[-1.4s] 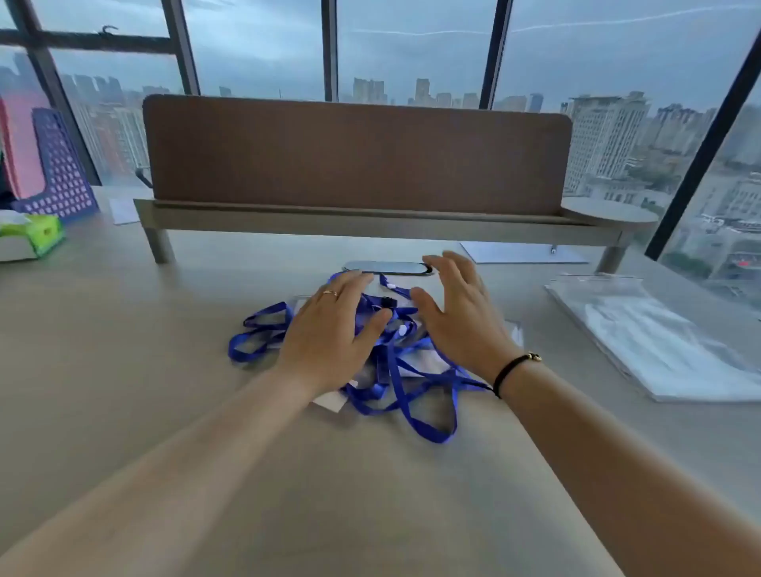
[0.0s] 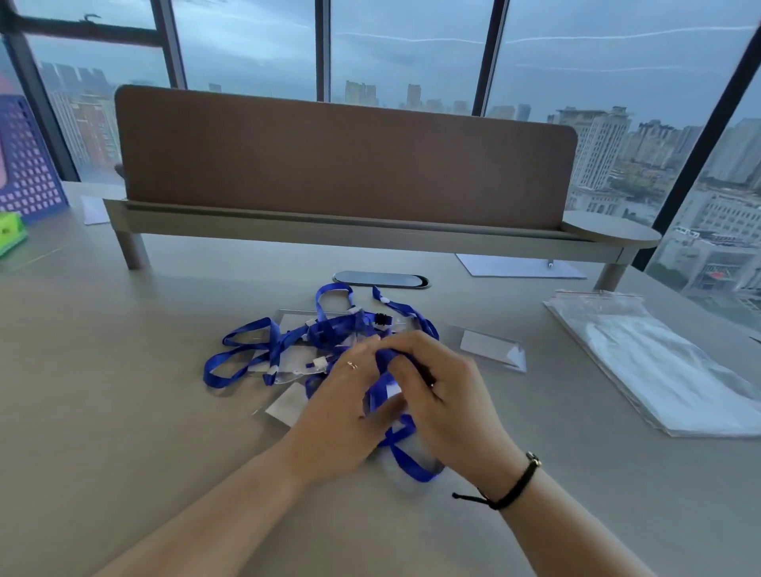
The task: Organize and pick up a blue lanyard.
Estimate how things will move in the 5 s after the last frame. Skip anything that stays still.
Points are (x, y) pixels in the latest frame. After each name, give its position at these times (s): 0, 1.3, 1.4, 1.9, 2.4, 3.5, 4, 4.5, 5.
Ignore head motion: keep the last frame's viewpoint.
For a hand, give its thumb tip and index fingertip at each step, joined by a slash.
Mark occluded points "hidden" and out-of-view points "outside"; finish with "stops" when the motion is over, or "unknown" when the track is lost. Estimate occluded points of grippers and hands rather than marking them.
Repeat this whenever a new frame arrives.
blue lanyard: (398, 416) (446, 313) (427, 300) (410, 313) (444, 319) (434, 356) (431, 307) (410, 288) (452, 313)
left hand: (411, 394)/(415, 361) (345, 341)/(364, 360) (318, 318)/(344, 331) (297, 327)/(320, 316) (324, 349)/(314, 338) (287, 181)/(292, 178) (461, 352)/(450, 276) (354, 256)/(368, 287) (468, 219)/(479, 250)
right hand: (395, 357)/(371, 351) (514, 282)/(502, 272) (524, 281)/(515, 264) (528, 305)/(516, 294) (497, 291)/(480, 283) (477, 318)/(448, 333) (434, 172)/(414, 283) (510, 296)/(516, 325) (445, 365)/(447, 375)

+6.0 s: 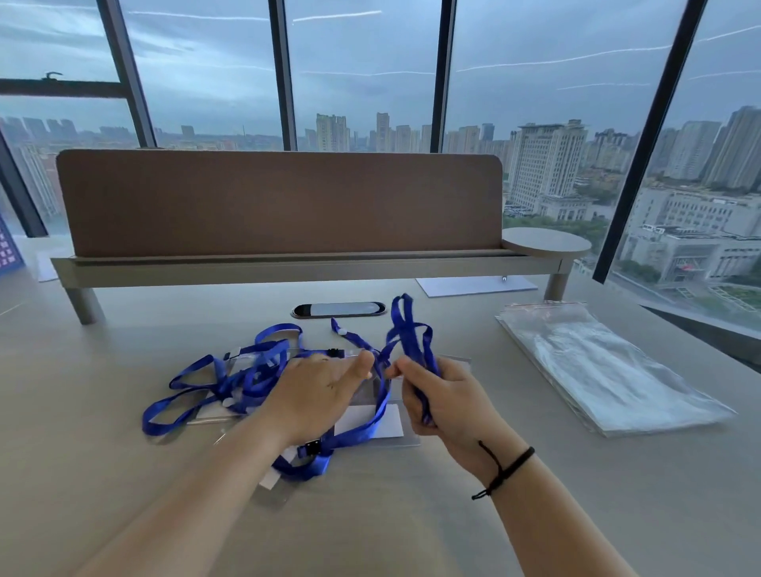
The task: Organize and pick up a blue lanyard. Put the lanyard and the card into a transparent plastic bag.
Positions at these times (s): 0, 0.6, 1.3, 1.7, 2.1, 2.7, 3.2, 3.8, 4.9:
blue lanyard: (410, 351) (363, 366) (378, 382) (406, 378) (434, 359) (478, 345) (478, 346) (438, 338) (384, 448)
white card in clear holder: hidden (428, 363) (432, 348) (412, 362) (444, 340) (492, 336) (490, 334) (449, 319) hidden
transparent zip bag: (601, 369) (601, 369) (601, 369) (601, 369) (601, 369) (567, 374) (569, 372) (547, 354) (446, 435)
left hand: (367, 349)/(374, 376) (363, 323)/(381, 333) (374, 345)/(397, 359) (404, 347)/(423, 351) (436, 341)/(443, 332) (483, 338)/(489, 328) (481, 335)/(487, 324) (437, 327)/(443, 305) (313, 468)/(361, 440)
right hand: (401, 355)/(386, 381) (411, 363)/(424, 344) (443, 340)/(445, 345) (421, 351)/(432, 369) (471, 323)/(469, 339) (554, 313)/(544, 295) (550, 304)/(544, 308) (501, 336)/(493, 323) (407, 443)/(395, 416)

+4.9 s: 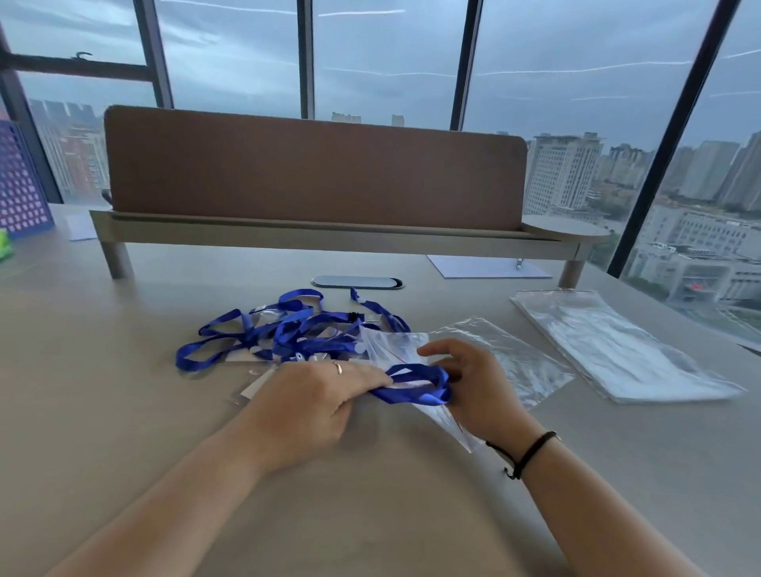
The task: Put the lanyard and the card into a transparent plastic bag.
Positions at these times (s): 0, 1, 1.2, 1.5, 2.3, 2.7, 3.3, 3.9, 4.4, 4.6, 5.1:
blue lanyard: (410, 384) (389, 407) (408, 425) (400, 417) (376, 394) (367, 409) (361, 404) (332, 453) (71, 475) outside outside
white card in clear holder: hidden hidden hidden hidden hidden hidden hidden (354, 477) (76, 531) outside outside
transparent zip bag: (470, 375) (466, 377) (449, 372) (447, 374) (422, 376) (417, 400) (434, 405) (340, 452) (102, 433) outside (8, 349)
left hand: (343, 397)/(389, 376) (353, 413)/(357, 418) (379, 406)/(372, 422) (398, 390)/(399, 380) (381, 415)/(378, 412) (392, 423)/(362, 418) (363, 394)/(341, 418) (234, 355)/(247, 351) (12, 284)/(13, 270) outside outside
right hand: (428, 390)/(418, 362) (397, 379)/(381, 365) (397, 372)/(380, 362) (394, 370)/(385, 362) (408, 382)/(409, 372) (393, 384)/(393, 356) (369, 369)/(368, 323) (327, 338)/(299, 326) (216, 268)/(221, 268) (147, 213)/(151, 209) (165, 254)/(172, 242)

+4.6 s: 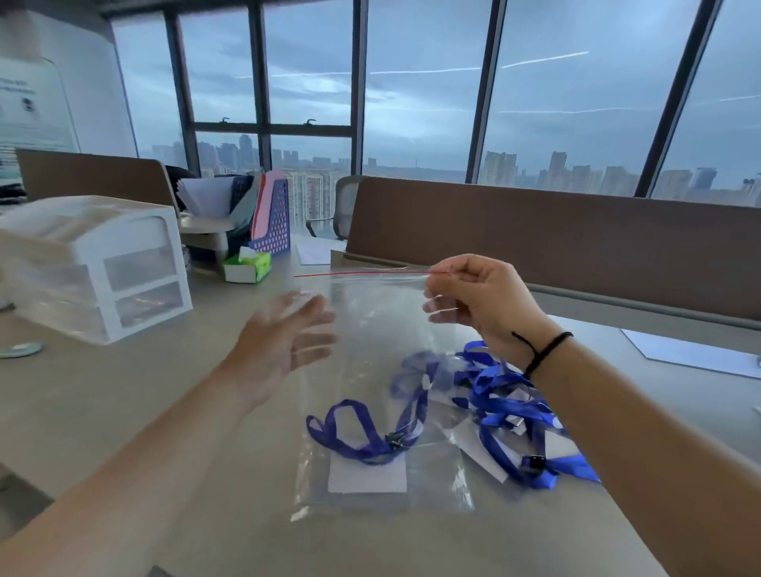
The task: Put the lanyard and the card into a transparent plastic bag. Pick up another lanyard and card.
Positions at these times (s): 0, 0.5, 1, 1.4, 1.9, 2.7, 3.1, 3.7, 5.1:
blue lanyard: (369, 434) (312, 389) (316, 361) (315, 356) (325, 349) (327, 363) stops
white card in clear holder: (367, 468) (290, 409) (285, 378) hidden hidden (294, 375) stops
transparent zip bag: (378, 399) (320, 362) (317, 356) (308, 349) (321, 345) (333, 354) stops
blue lanyard with black buckle: hidden hidden hidden hidden (536, 463) (543, 465) (543, 454) (545, 366) (518, 418)
white card in clear holder: hidden hidden hidden hidden (567, 465) (567, 465) (567, 465) (567, 465) (592, 489)
left hand: (325, 303)/(319, 298) (296, 329)/(294, 341) (327, 336)/(318, 320) (341, 365)/(336, 342) (371, 364)/(359, 343) (548, 475)/(537, 443) (544, 449)/(549, 446) (475, 374)/(484, 382) (509, 423)/(523, 428)
right hand: (430, 283)/(432, 279) (399, 300)/(404, 291) (383, 317)/(381, 306) (383, 325)/(389, 314) (476, 378)/(476, 372) (558, 473)/(551, 460) (553, 454)/(547, 455) (603, 394)/(594, 409) (617, 476)/(618, 459)

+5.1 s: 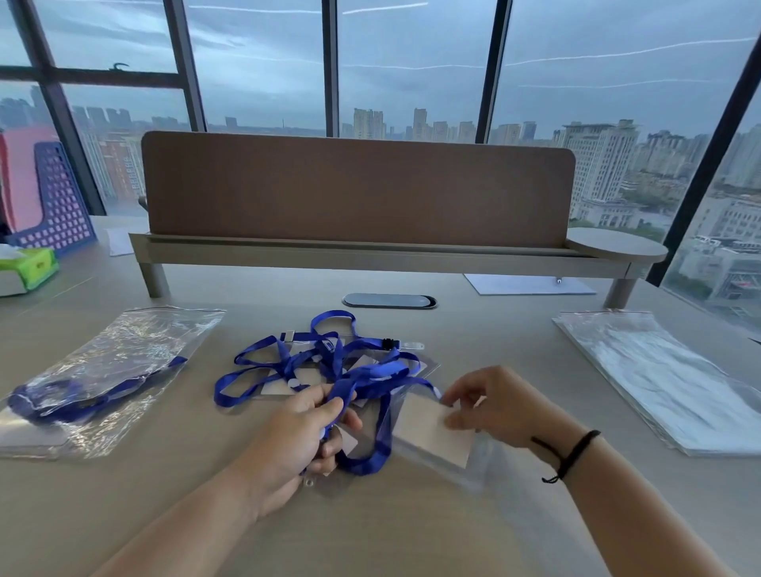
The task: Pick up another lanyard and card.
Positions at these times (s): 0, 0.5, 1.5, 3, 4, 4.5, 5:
blue lanyard with black buckle: (351, 393) (345, 378) (363, 390) (362, 401) (478, 349) (596, 353) (621, 330)
white card in clear holder: (436, 432) (466, 474) (394, 414) (385, 426) (488, 386) (581, 391) (619, 359)
left hand: (340, 403)/(355, 403) (334, 387)/(353, 386) (359, 405)/(361, 406) (366, 434)/(370, 424) (486, 361)/(486, 359) (607, 367)/(601, 368) (626, 334)/(614, 352)
right hand: (443, 423)/(443, 407) (459, 445)/(446, 455) (375, 399)/(377, 410) (383, 404)/(377, 409) (512, 365)/(491, 363) (621, 375)/(605, 344) (649, 344)/(634, 324)

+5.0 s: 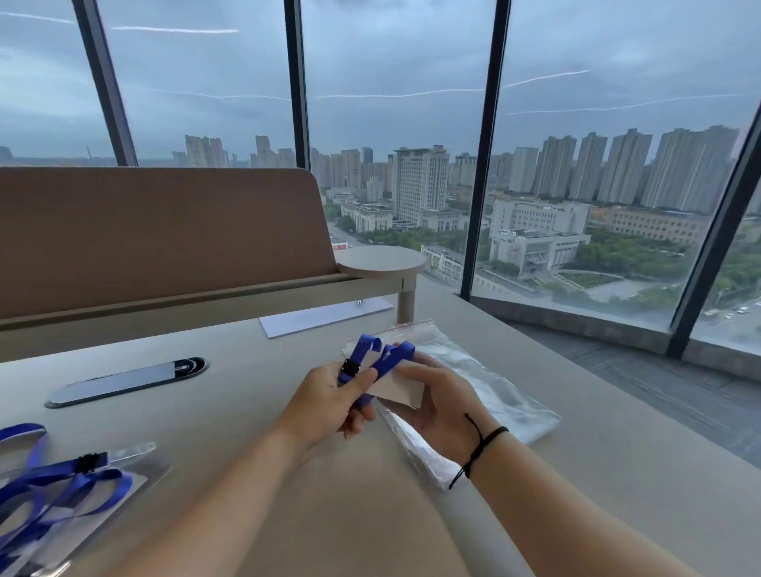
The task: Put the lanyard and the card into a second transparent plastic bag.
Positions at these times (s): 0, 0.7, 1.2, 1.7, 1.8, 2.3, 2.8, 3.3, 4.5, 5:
blue lanyard with black buckle: (372, 363) (337, 337) (329, 334) (302, 335) (293, 342) (116, 479) outside outside outside hidden
white card in clear holder: (396, 384) (364, 337) (355, 332) (328, 326) (320, 331) (175, 463) outside hidden hidden hidden
transparent zip bag: (476, 393) (437, 419) (434, 415) (444, 410) (443, 401) (329, 496) outside (206, 572) outside outside
left hand: (373, 368)/(368, 390) (339, 339)/(346, 349) (331, 336)/(341, 345) (306, 337)/(317, 341) (298, 345)/(312, 350) (116, 489)/(158, 484) outside outside outside unknown
right hand: (395, 373)/(382, 354) (403, 339)/(387, 327) (392, 328)/(389, 331) (377, 336)/(385, 343) (375, 350)/(377, 350) (218, 543)/(221, 540) outside outside outside outside

